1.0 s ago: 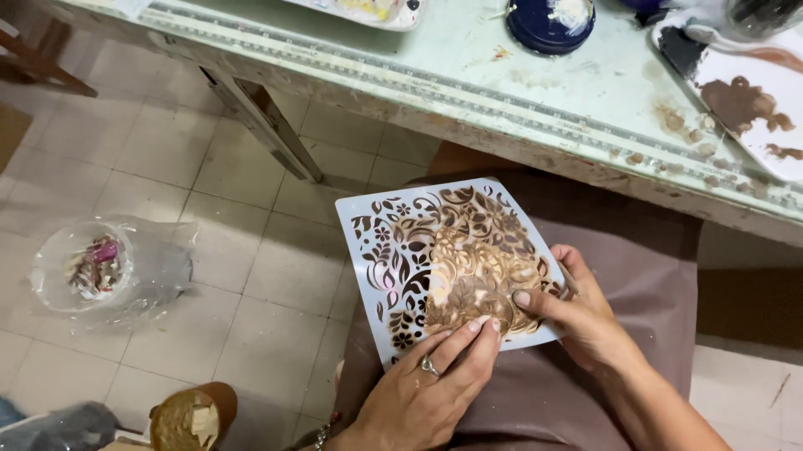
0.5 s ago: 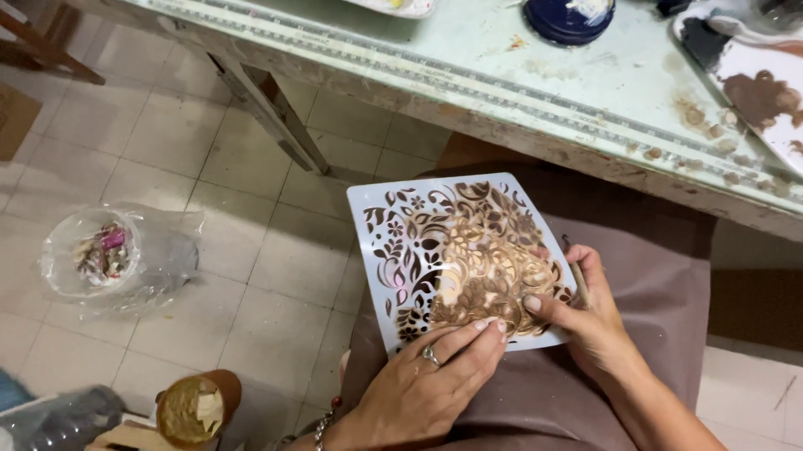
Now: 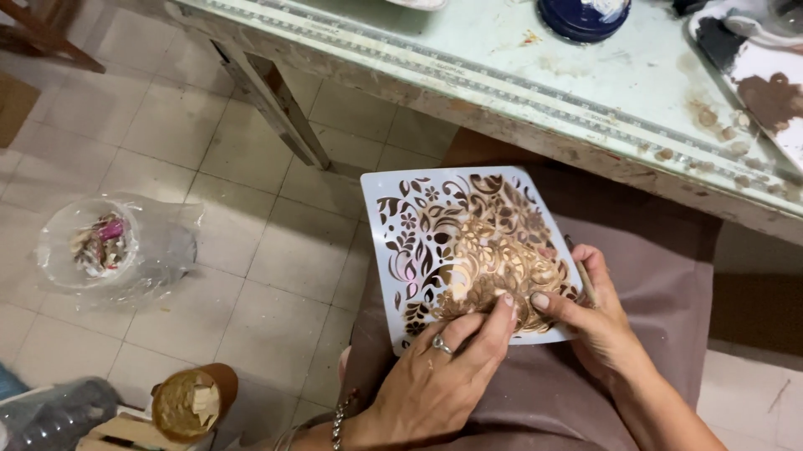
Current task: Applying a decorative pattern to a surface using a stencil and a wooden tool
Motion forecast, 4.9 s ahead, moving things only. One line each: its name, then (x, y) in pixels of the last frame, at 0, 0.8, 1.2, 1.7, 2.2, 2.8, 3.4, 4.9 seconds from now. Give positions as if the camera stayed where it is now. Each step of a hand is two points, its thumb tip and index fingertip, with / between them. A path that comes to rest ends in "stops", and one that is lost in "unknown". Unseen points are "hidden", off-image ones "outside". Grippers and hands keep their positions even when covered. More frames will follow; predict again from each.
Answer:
wooden-handled stencil brush: hidden (672, 285) (587, 275) (574, 276) (573, 271) (563, 271) (565, 276) (565, 247)
right hand: (541, 300)/(572, 265) (643, 273)/(615, 239) (537, 274)/(536, 271) (522, 276)/(521, 269) (521, 275)/(522, 271) (514, 275)/(518, 272) (517, 278)/(520, 273) (519, 254)/(510, 271)

